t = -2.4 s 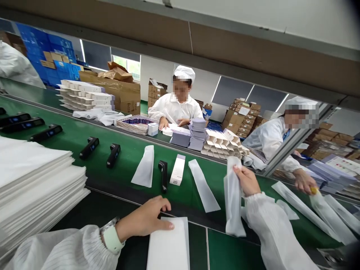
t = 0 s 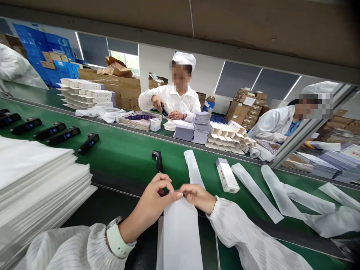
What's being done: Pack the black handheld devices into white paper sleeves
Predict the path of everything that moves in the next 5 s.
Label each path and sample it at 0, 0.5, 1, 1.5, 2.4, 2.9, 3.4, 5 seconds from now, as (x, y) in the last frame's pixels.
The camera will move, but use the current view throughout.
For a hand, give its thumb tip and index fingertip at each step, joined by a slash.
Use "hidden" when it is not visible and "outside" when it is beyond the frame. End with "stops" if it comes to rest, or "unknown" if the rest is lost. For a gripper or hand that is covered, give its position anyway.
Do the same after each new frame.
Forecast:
black handheld device: (159, 164) (159, 164) (159, 164) (159, 164) (197, 168) (191, 173) hidden hidden
black handheld device: (63, 136) (63, 136) (63, 136) (63, 136) (63, 136) (63, 136) (63, 136) (153, 155)
white paper sleeve: (183, 234) (206, 241) (205, 226) (211, 177) (230, 178) stops
white paper sleeve: hidden (191, 216) (174, 230) (176, 234) (181, 235) (181, 238) (181, 233) (239, 189)
left hand: (181, 193)/(173, 198) (197, 211)/(193, 190) (174, 222)/(176, 226) (171, 240)/(165, 245) (182, 216)/(172, 222) (184, 214)/(180, 220) (185, 191)/(184, 196) unknown
right hand: (186, 196)/(180, 198) (195, 181)/(194, 193) (213, 185)/(219, 192) (207, 157)/(207, 153) (191, 183)/(192, 180) (197, 162)/(201, 148) (195, 214)/(186, 216) (152, 155)/(155, 151)

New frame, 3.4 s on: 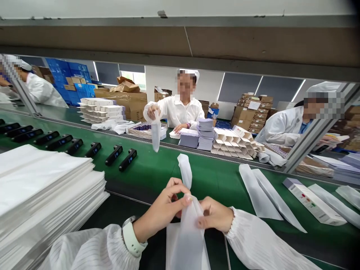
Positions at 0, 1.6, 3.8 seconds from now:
black handheld device: (128, 159) (157, 161) hidden
black handheld device: (114, 155) (114, 155) (147, 161)
white paper sleeve: (188, 236) (247, 194) (247, 194)
right hand: (201, 218)/(193, 221) (159, 163)/(162, 158) (146, 169)/(146, 166)

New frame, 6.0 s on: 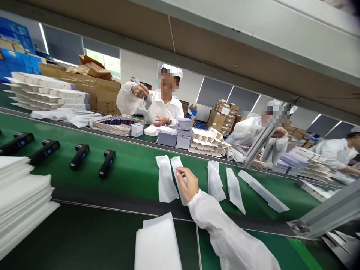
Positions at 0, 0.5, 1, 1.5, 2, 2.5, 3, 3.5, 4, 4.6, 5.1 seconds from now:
black handheld device: (107, 164) (107, 164) (107, 164) (132, 161) (159, 186) hidden hidden hidden hidden hidden hidden
black handheld device: (45, 152) (45, 152) (45, 152) (45, 152) (45, 152) (45, 152) (107, 165) (138, 178) (163, 185) hidden hidden
white paper sleeve: (180, 180) (219, 194) (219, 194) (219, 194) (219, 194) (219, 194) (219, 194) (219, 194) (219, 194) (219, 194) hidden
white paper sleeve: (160, 244) (160, 242) (158, 246) (145, 250) (158, 235) (164, 194) (219, 187) stops
white paper sleeve: hidden hidden hidden hidden hidden (154, 245) (141, 260) (154, 252) (158, 254) (183, 219) (198, 183)
white paper sleeve: hidden hidden hidden hidden hidden hidden hidden hidden hidden (154, 255) (152, 237)
right hand: (178, 175)/(174, 172) (162, 221)/(157, 222) (165, 223)/(167, 222) (129, 167)/(134, 156) (166, 177)/(164, 172) (171, 154)/(167, 161) (106, 167)/(114, 163) (156, 186)/(159, 165) (167, 178)/(174, 160) (181, 176)/(180, 183) (147, 158)/(148, 154)

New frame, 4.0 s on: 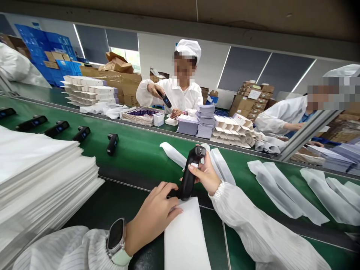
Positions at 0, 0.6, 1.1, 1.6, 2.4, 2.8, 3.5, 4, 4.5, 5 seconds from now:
black handheld device: (112, 144) (112, 144) (112, 144) (143, 152) (196, 170) (190, 172) (190, 181) hidden hidden hidden
black handheld device: (81, 135) (81, 135) (81, 135) (81, 135) (81, 135) (81, 135) (81, 135) (81, 135) (81, 135) (174, 149)
white paper sleeve: (186, 236) (211, 208) (227, 173) (227, 173) (227, 173) (227, 173) (227, 173) (227, 173) hidden hidden
white paper sleeve: hidden (182, 235) (176, 219) (175, 224) (185, 229) (187, 226) (195, 228) (199, 215) (242, 176) (242, 176)
white paper sleeve: hidden hidden hidden hidden hidden hidden hidden (172, 230) (182, 226) (183, 226)
left hand: (181, 207)/(176, 212) (184, 192)/(181, 181) (182, 213)/(175, 210) (179, 201)/(180, 201) (181, 201)/(175, 203) (187, 192)/(178, 192) (184, 183)/(180, 176) (180, 185)/(178, 177) (183, 220)/(178, 211) (178, 201)/(181, 197)
right hand: (190, 165)/(197, 148) (205, 164)/(203, 172) (169, 146)/(169, 142) (149, 155)/(153, 150) (193, 170)/(198, 147) (190, 163)/(190, 161) (182, 194)/(184, 176) (209, 154)/(205, 162) (207, 145)/(207, 143) (178, 151)/(179, 142)

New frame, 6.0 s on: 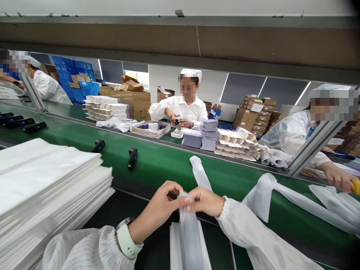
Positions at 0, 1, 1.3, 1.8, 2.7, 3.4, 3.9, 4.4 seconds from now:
black handheld device: (132, 158) (147, 161) (192, 163) (199, 182) hidden hidden hidden hidden
black handheld device: (98, 147) (98, 147) (98, 147) (98, 147) (98, 147) (143, 155) (164, 157) (188, 184)
white paper sleeve: (190, 232) (206, 183) (206, 183) (206, 183) hidden hidden hidden hidden
white paper sleeve: hidden hidden (183, 233) (191, 240) (200, 195) (229, 180) stops
white paper sleeve: hidden hidden hidden hidden (188, 240) (188, 234) (188, 229) (191, 235)
left hand: (187, 194)/(183, 195) (188, 224)/(190, 226) (186, 221)/(184, 222) (186, 220)/(183, 222) (188, 208)/(185, 200) unknown
right hand: (188, 209)/(190, 212) (147, 171)/(147, 168) (194, 171)/(199, 155) (196, 185)/(206, 160) (210, 161)/(207, 166) (137, 167)/(141, 158) (178, 163)/(183, 146) (193, 178)/(199, 161)

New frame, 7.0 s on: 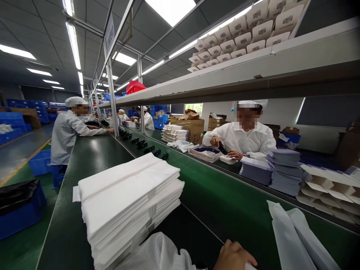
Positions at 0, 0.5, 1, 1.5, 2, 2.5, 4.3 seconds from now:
black handheld device: hidden hidden hidden (204, 175) (204, 175) (204, 175) (211, 185)
white paper sleeve: (250, 266) outside outside outside outside outside outside
left hand: outside/(260, 265) outside/(263, 269) (249, 263)/(259, 262) (254, 259)/(262, 263) outside/(263, 268) (254, 264)/(262, 269) outside

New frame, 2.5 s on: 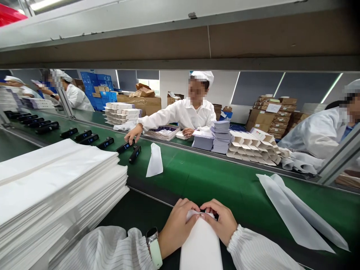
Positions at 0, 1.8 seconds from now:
black handheld device: (135, 154) (158, 162)
white paper sleeve: (201, 244) (193, 237)
left hand: (196, 213)/(201, 214) (201, 220)/(202, 221)
right hand: (204, 212)/(201, 211) (168, 166)/(168, 161)

